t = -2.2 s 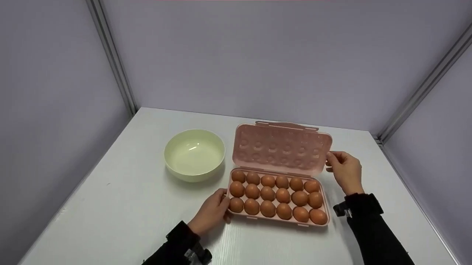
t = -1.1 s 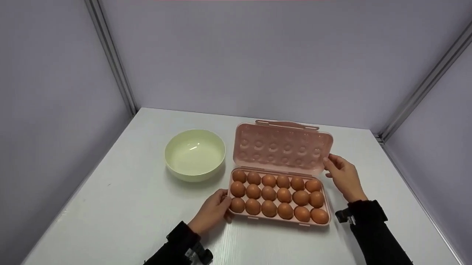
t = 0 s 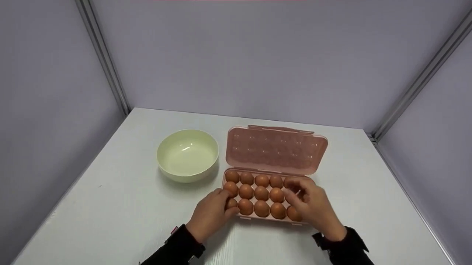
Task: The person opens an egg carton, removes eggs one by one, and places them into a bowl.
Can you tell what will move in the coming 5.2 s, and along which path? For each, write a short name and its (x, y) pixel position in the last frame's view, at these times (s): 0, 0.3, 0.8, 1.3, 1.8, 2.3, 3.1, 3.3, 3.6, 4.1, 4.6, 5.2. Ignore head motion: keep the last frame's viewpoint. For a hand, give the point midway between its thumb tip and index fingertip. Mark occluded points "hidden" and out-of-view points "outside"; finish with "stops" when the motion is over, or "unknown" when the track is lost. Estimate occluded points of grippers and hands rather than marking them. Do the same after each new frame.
brown egg: (232, 205) (233, 206) (216, 185) (200, 164) (194, 166) (194, 167) (189, 168) stops
brown egg: (230, 189) (230, 189) (230, 189) (230, 189) (230, 189) (230, 189) (230, 189) (230, 189) (230, 189) (229, 190) (228, 190) (241, 178)
left hand: (234, 206) (229, 206) (230, 202) (200, 164) (187, 165) (186, 165) (199, 157) (215, 163) (228, 183) (223, 180) (226, 180) (238, 183)
right hand: (285, 187) (267, 207) (264, 211) (265, 211) (264, 212) (265, 213) (265, 211) (264, 210) (254, 210) (228, 191) (226, 188) (241, 174)

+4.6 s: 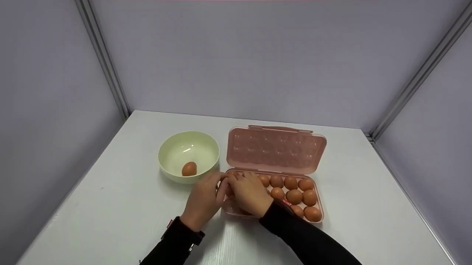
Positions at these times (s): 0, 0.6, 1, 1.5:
brown egg: (229, 190) (242, 177) (240, 186) (208, 162)
left hand: (227, 179) (240, 182) (243, 186) (210, 162)
right hand: (228, 188) (242, 173) (240, 181) (250, 180)

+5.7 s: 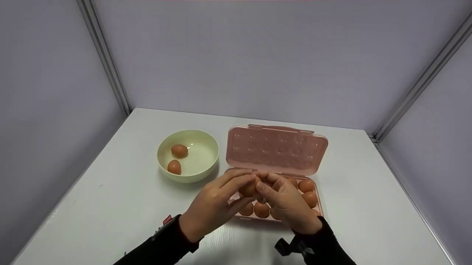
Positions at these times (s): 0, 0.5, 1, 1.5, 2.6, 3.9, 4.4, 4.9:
brown egg: (249, 186) (241, 179) (201, 160) (200, 162) (201, 166) stops
brown egg: (246, 209) (246, 209) (246, 209) (246, 209) (246, 209) (244, 207) (243, 207) (240, 195)
left hand: (254, 188) (244, 181) (204, 159) (203, 161) (197, 167) (230, 178) (231, 180) (235, 176)
right hand: (250, 180) (249, 180) (241, 194) (240, 200) (235, 205) (242, 205) (243, 203) (239, 193)

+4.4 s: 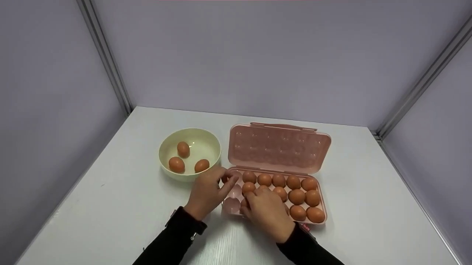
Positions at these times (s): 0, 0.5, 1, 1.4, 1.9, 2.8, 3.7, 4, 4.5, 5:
brown egg: (246, 206) (243, 195) (248, 187) (248, 188) (249, 185) (209, 157) (200, 162) (196, 163) (197, 165) hidden
left hand: (234, 179) (237, 175) (252, 189) (253, 188) (252, 186) (210, 156) (200, 160) (198, 161) (198, 163) (200, 167)
right hand: (245, 202) (241, 192) (250, 179) (249, 180) (252, 178) (247, 184) (246, 188) (244, 189) (240, 193) (240, 194)

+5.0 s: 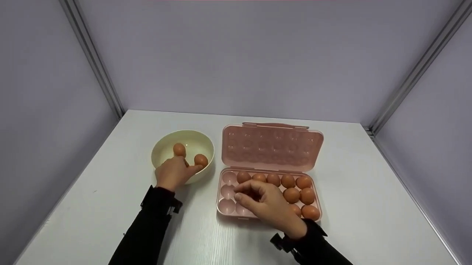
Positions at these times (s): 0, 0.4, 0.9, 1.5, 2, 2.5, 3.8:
brown egg: (242, 192) (242, 192) (242, 192) (242, 192) (242, 192) (242, 191) (247, 174)
left hand: (194, 169) (194, 170) (193, 162) (207, 180) (207, 183) (208, 184) (225, 182)
right hand: (234, 195) (232, 198) (231, 199) (232, 195) (241, 184) (240, 192) (250, 171)

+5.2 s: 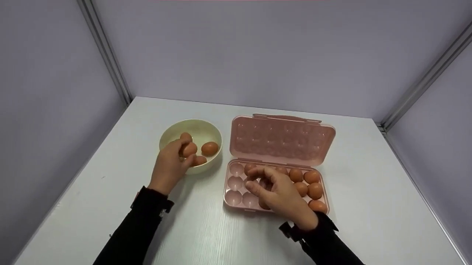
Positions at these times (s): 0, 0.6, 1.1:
left hand: (191, 150) (189, 157) (187, 161)

